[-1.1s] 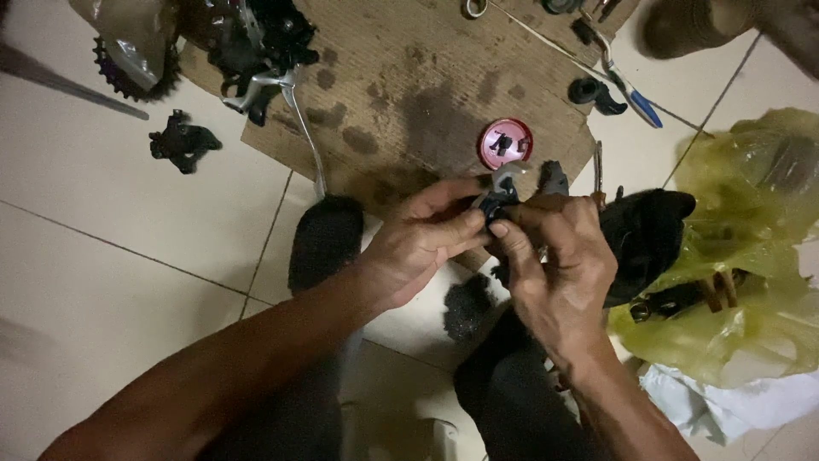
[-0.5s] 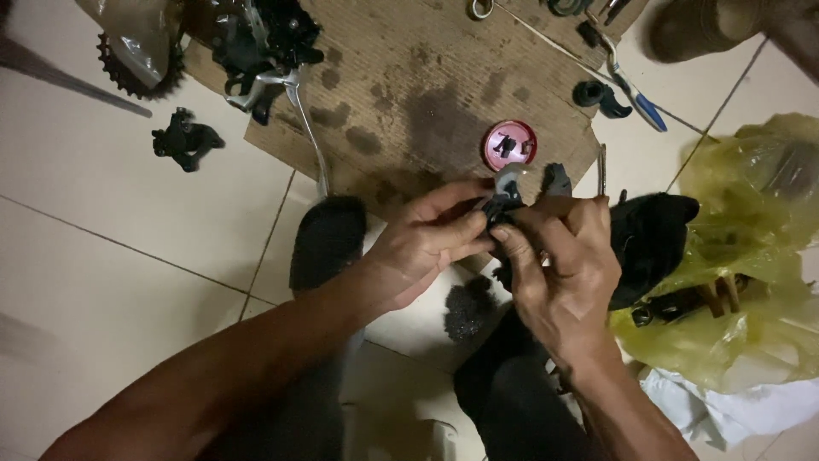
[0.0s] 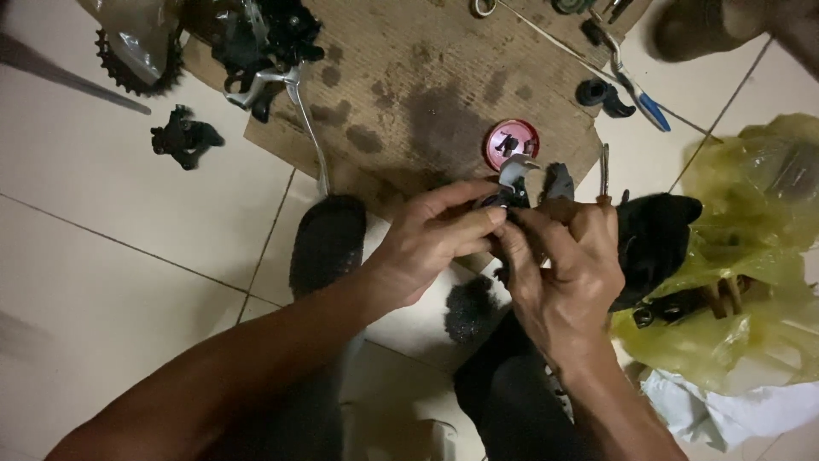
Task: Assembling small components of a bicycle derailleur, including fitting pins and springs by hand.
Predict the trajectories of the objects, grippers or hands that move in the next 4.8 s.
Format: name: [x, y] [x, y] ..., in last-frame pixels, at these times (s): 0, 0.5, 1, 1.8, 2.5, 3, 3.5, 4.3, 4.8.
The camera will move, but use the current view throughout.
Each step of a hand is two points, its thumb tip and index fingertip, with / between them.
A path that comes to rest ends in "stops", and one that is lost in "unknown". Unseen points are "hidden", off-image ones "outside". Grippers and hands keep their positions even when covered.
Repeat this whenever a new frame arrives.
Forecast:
black shifter mechanism with silver lever: [509, 195] [506, 196] [504, 197] [504, 198] [469, 184] [452, 176] [453, 181] [459, 181] [468, 177]
curved black plastic lever with round end: [603, 97] [603, 97] [603, 97] [603, 97] [603, 97] [603, 97] [603, 97] [612, 98] [629, 95]
left hand: [513, 210]/[511, 184] [497, 205]/[500, 190] [492, 204]/[498, 186] [487, 195]/[501, 180] [447, 176]/[468, 164] [431, 172]/[453, 163] [432, 180]/[456, 167] [437, 178]/[458, 165] [443, 178]/[461, 162]
right hand: [503, 223]/[521, 217] [493, 226]/[514, 215] [495, 223]/[513, 212] [501, 220]/[522, 202] [600, 194]/[617, 181] [628, 151]/[641, 144] [566, 185]/[573, 175] [610, 120]/[624, 108] [619, 135]/[613, 126]

